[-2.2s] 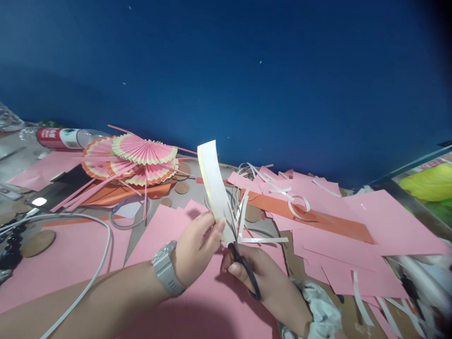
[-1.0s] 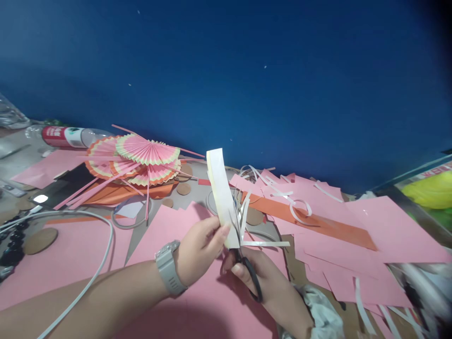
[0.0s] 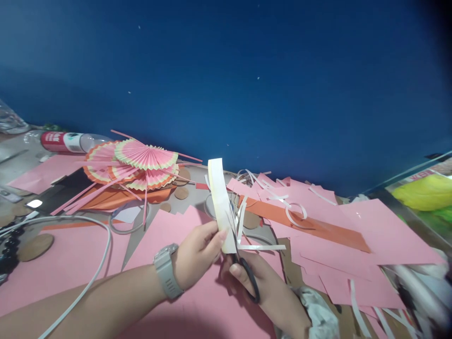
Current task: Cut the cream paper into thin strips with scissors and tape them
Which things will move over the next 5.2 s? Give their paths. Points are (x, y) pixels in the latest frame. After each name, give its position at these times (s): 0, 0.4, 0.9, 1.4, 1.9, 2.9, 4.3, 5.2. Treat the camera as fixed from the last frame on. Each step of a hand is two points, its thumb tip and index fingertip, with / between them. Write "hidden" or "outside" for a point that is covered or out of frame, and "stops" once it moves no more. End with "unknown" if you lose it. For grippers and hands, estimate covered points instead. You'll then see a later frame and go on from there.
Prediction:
cream paper strip: (222, 205) (223, 206) (224, 208) (225, 208) (220, 213) (222, 216) (226, 220) (228, 222)
left hand: (229, 228)/(230, 247) (228, 230)/(230, 248) (228, 230)/(228, 249) (229, 232)/(229, 252) (219, 222)/(217, 239) (222, 224)/(223, 240) (225, 231)/(224, 246) (227, 233)/(225, 248)

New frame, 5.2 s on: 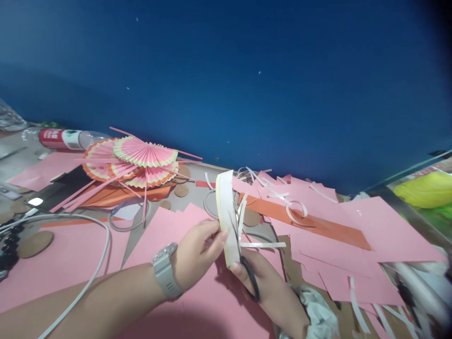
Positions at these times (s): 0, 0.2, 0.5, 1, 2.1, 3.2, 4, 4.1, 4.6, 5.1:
cream paper strip: (227, 219) (227, 220) (228, 221) (230, 223) (228, 234) (230, 238) (232, 241) (232, 241) (232, 243) (230, 247)

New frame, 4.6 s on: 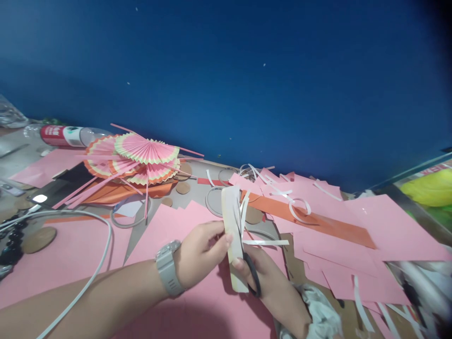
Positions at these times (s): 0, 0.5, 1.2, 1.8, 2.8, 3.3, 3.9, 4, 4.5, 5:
cream paper strip: (234, 240) (232, 244) (233, 245) (234, 247) (234, 249) (236, 252) (236, 253) (235, 252) (232, 249) (234, 256)
left hand: (232, 234)/(231, 250) (228, 225)/(225, 242) (228, 225)/(224, 242) (229, 226)/(223, 245) (231, 228)/(224, 247) (231, 228)/(225, 246) (233, 229)/(226, 249) (232, 229)/(226, 249) (224, 223)/(225, 239) (227, 225)/(224, 244)
right hand: (229, 255)/(229, 269) (228, 261)/(230, 270) (227, 259)/(235, 272) (229, 259)/(235, 272) (228, 259)/(229, 267) (229, 259)/(231, 271) (230, 256)/(225, 267) (230, 256)/(226, 266) (225, 267)/(232, 271) (227, 264)/(234, 271)

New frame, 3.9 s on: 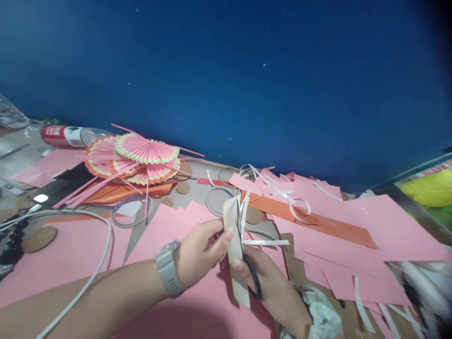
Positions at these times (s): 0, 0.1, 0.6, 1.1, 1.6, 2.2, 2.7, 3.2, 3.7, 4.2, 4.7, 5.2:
cream paper strip: (236, 252) (235, 251) (232, 249) (234, 256) (235, 255) (235, 257) (234, 255) (235, 256) (235, 257) (232, 261) (234, 263) (235, 265)
left hand: (233, 229)/(226, 249) (232, 229)/(226, 249) (224, 223)/(225, 239) (227, 225)/(224, 244) (228, 225)/(223, 245) (228, 225)/(224, 245) (229, 226)/(222, 246) (229, 226)/(222, 246) (230, 227)/(222, 247) (224, 224)/(223, 249) stops
right hand: (230, 256)/(225, 267) (230, 256)/(226, 266) (225, 267)/(232, 270) (227, 264)/(234, 271) (227, 262)/(232, 270) (227, 263)/(234, 269) (226, 262)/(236, 272) unknown

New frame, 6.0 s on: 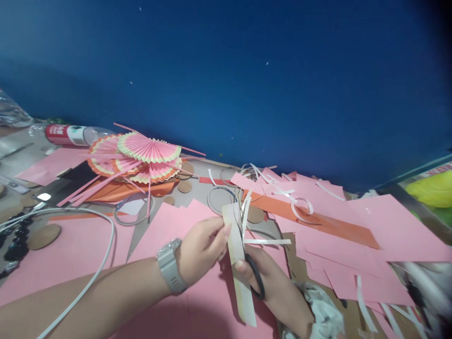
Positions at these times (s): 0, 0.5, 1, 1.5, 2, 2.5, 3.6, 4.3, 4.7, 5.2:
cream paper strip: (239, 264) (239, 265) (239, 265) (239, 267) (239, 270) (240, 272) (241, 277) stops

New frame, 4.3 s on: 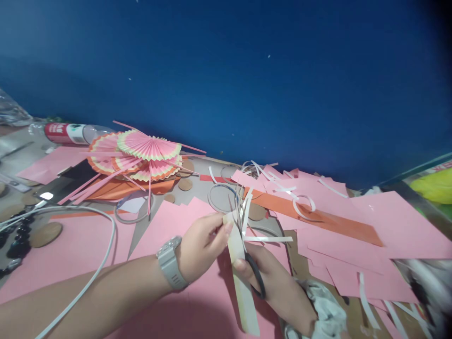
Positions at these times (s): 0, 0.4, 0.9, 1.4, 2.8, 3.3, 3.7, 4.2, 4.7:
right hand: (230, 258)/(237, 271) (229, 258)/(236, 269) (232, 258)/(233, 269) (231, 257)/(235, 269) (232, 256)/(224, 259) (232, 257)/(233, 269) (231, 257)/(231, 268) (234, 260)/(231, 267) (232, 257)/(235, 270)

